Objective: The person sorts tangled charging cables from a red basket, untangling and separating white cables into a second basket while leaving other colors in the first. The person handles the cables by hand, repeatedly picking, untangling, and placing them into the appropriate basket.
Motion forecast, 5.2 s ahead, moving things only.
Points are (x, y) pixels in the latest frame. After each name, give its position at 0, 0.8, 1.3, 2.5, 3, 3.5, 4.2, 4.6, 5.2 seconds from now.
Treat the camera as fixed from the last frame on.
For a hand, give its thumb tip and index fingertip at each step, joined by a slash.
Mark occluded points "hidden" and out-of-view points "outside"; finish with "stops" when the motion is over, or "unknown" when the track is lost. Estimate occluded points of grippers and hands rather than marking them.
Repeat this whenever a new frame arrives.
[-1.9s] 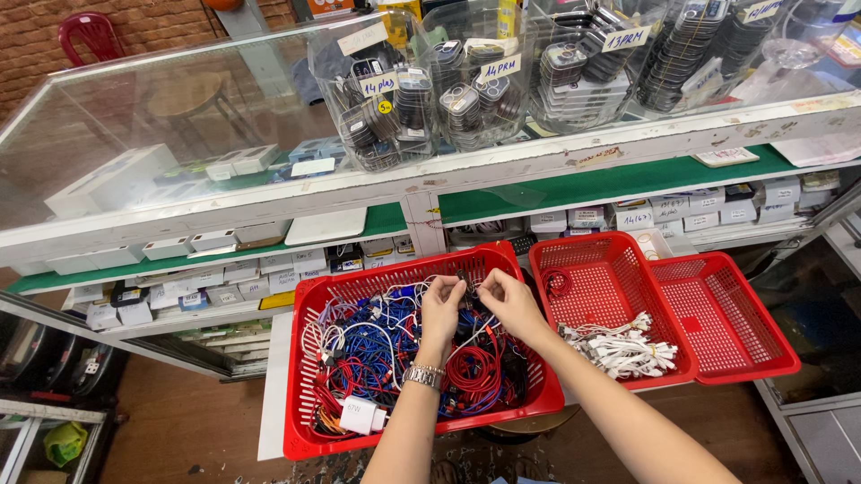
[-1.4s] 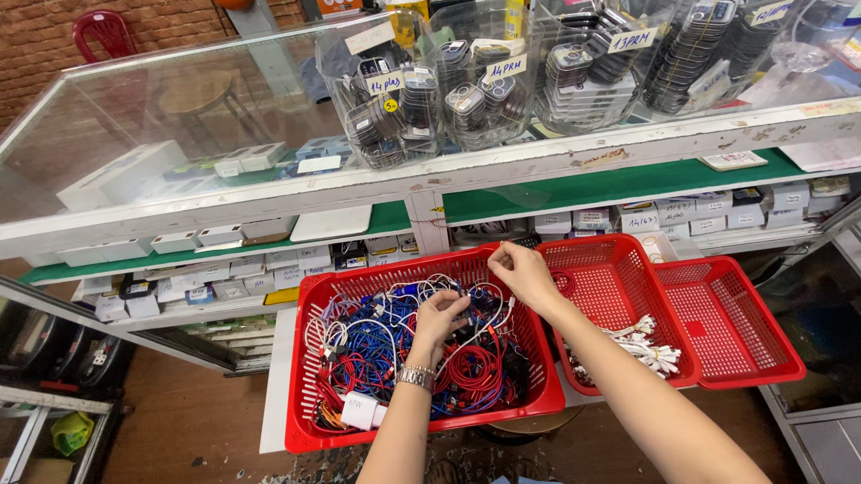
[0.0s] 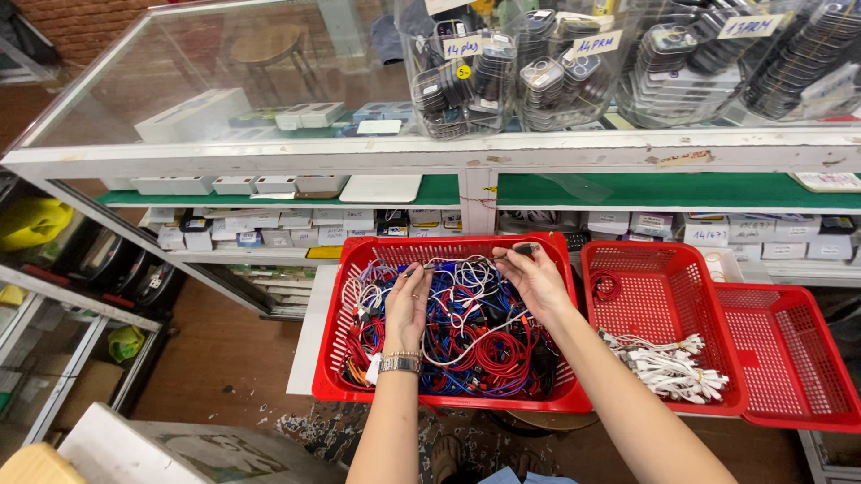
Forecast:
short black cable: (471, 262) (411, 275) (371, 313) hidden hidden hidden hidden hidden hidden
short black cable: hidden hidden hidden hidden hidden hidden (503, 299) (485, 290) (483, 279)
left hand: (418, 271)/(417, 266) (410, 280)/(414, 276) (359, 299)/(347, 299) (489, 337)/(487, 336) (517, 343)/(510, 337) (515, 356)/(502, 347) (472, 297)/(471, 304) (457, 292)/(458, 297) (453, 280)/(456, 286)
right hand: (513, 252)/(515, 250) (417, 284)/(419, 289) (393, 333)/(395, 327) (521, 328)/(520, 327) (547, 346)/(545, 341) (541, 322)/(539, 313) (530, 297)/(531, 289) (504, 292)/(504, 283) (507, 260)/(514, 265)

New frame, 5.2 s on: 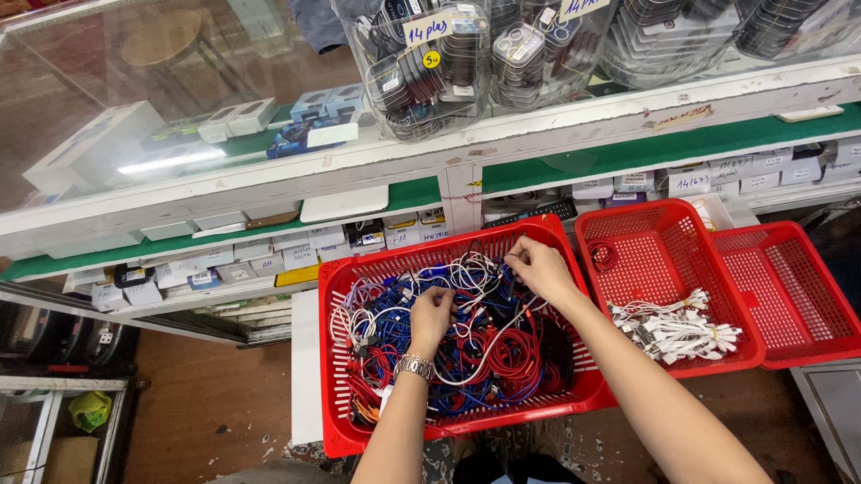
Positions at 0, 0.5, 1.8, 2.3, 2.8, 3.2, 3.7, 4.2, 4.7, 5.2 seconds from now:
short black cable: (484, 285) (486, 291) (499, 271) (509, 267) (483, 282) (465, 291) (505, 298) (532, 293) (524, 289) (531, 285)
left hand: (452, 292)/(455, 297) (464, 269)/(477, 269) (494, 270)/(490, 275) (486, 268)/(494, 274) (475, 284)/(482, 278) (467, 304)/(464, 292) (504, 309)/(496, 297) (530, 316)/(531, 306) (517, 300)/(514, 292) (521, 293)/(515, 287)
right hand: (508, 260)/(515, 264) (499, 299)/(500, 305) (520, 281)/(517, 267) (536, 254)/(534, 248) (501, 288)/(499, 281) (473, 308)/(478, 298) (512, 303)/(516, 299) (544, 292)/(553, 285) (533, 296)/(545, 287) (545, 279)/(554, 277)

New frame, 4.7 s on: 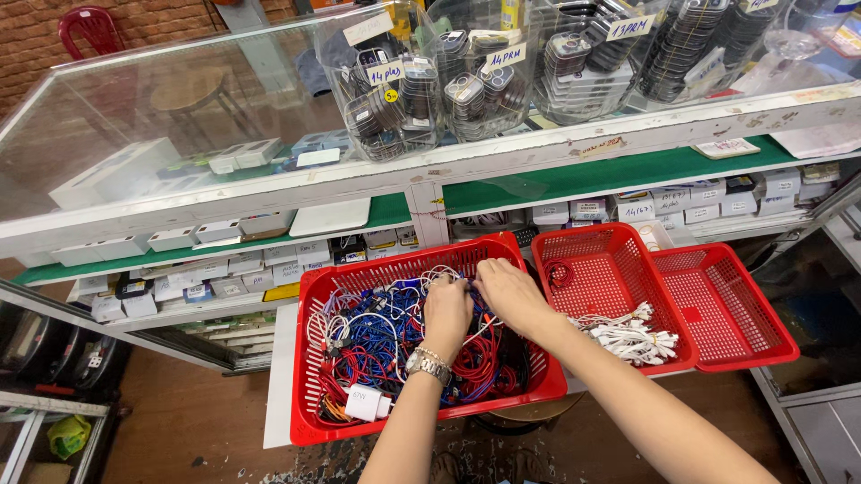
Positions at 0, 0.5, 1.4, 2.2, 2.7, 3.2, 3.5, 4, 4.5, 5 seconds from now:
short black cable: (471, 282) (478, 280) (477, 271) (447, 280) (424, 279) (378, 295) (348, 306) (357, 329) hidden hidden
left hand: (465, 293)/(463, 286) (471, 288)/(467, 285) (479, 279)/(474, 276) (437, 283)/(443, 279) (377, 300)/(380, 297) (360, 330)/(362, 327) (348, 319)/(354, 314) (353, 330)/(323, 315) (457, 291)/(459, 288) (461, 316)/(473, 307)
right hand: (477, 287)/(487, 280) (487, 273)/(497, 273) (483, 274)/(491, 269) (461, 277)/(450, 273) (472, 261)/(465, 260) (412, 249)/(407, 250) (348, 314)/(343, 295) (382, 339)/(383, 331) (493, 283)/(491, 284) (510, 317)/(507, 314)

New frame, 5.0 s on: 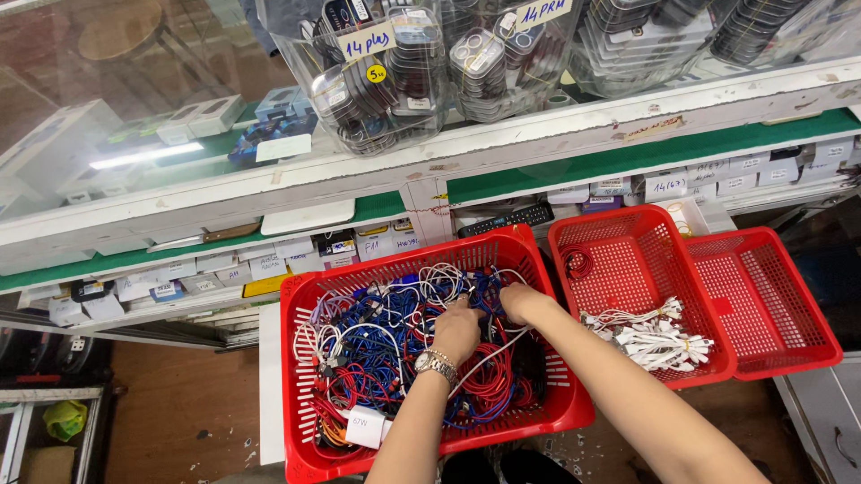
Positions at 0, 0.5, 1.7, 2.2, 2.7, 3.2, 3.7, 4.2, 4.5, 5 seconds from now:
bunch of short black cables: hidden hidden hidden hidden hidden hidden hidden hidden (318, 367) (327, 327)
left hand: (470, 327)/(483, 314) (464, 319)/(476, 308) (454, 310)/(461, 287) (425, 298)/(431, 293) (401, 316)/(409, 309) (385, 330)/(392, 322) (347, 334)/(356, 329) (283, 353)/(308, 362) (304, 356)/(332, 369) (334, 321)/(355, 319)
right hand: (522, 318)/(519, 314) (512, 321)/(513, 312) (504, 325)/(500, 318) (495, 267)/(498, 265) (486, 296)/(482, 290) (442, 323)/(448, 309) (431, 307)/(430, 286) (379, 337)/(383, 333) (351, 367)/(355, 352) (339, 347)/(345, 354)

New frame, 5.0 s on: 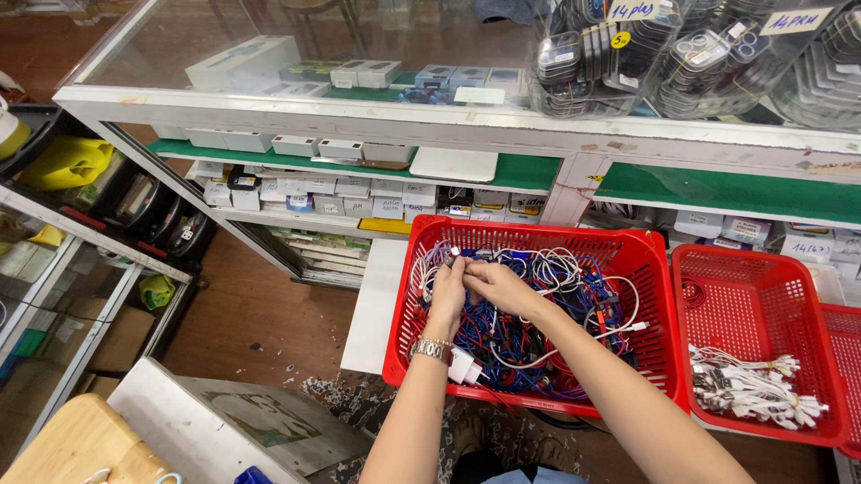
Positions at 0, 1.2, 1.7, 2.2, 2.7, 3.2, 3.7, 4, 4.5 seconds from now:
bunch of short black cables: (453, 261) (404, 286) (456, 264) (384, 266) (407, 269) (439, 254) (448, 244) (449, 256) (412, 252)
left hand: (459, 258)/(474, 264) (385, 277)/(393, 271) (457, 277)/(470, 258) (392, 267)/(408, 268) (408, 265)/(425, 260) (438, 255)/(453, 243) (458, 245)/(464, 238) (434, 237)/(449, 245) (414, 243)/(429, 252)
right hand: (464, 278)/(463, 288) (484, 259)/(483, 252) (459, 275)/(452, 260) (495, 330)/(472, 328) (469, 263)/(474, 267) (459, 269)/(462, 272) (458, 255)/(456, 254) (468, 273)/(465, 280) (522, 326)/(544, 330)

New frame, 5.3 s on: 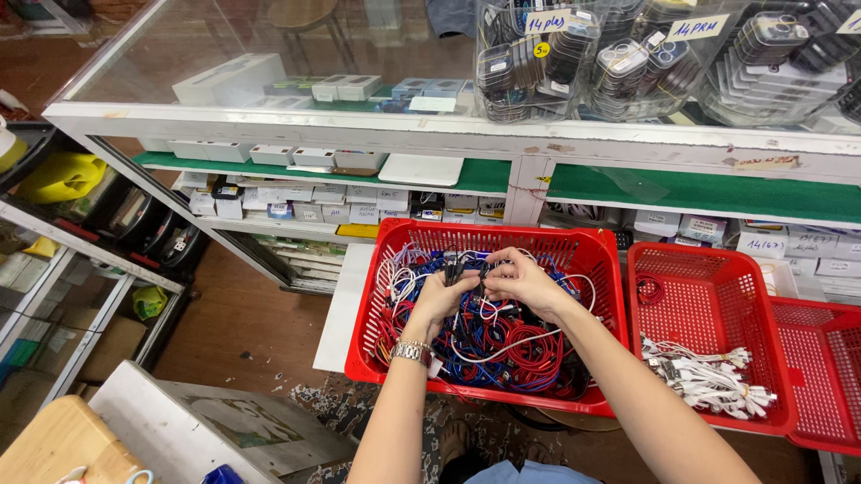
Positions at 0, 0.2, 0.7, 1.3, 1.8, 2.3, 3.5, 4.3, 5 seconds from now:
bunch of short black cables: (453, 270) (452, 267) (461, 262) (462, 255) (452, 258) (440, 249) (424, 258) (403, 248) (426, 243)
left hand: (476, 278)/(478, 276) (477, 273)/(475, 277) (480, 265)/(475, 274) (482, 256)/(478, 266) (475, 261)/(473, 265) (466, 258)/(463, 259) (445, 263)/(438, 275) (407, 243)/(421, 252) (433, 240)/(444, 253)
right hand: (487, 278)/(487, 263) (490, 278)/(489, 276) (488, 279)/(496, 278) (491, 268)/(497, 268) (486, 268)/(494, 263) (503, 252)/(509, 252) (476, 263)/(471, 251) (442, 285)/(442, 297) (546, 322)/(549, 318)

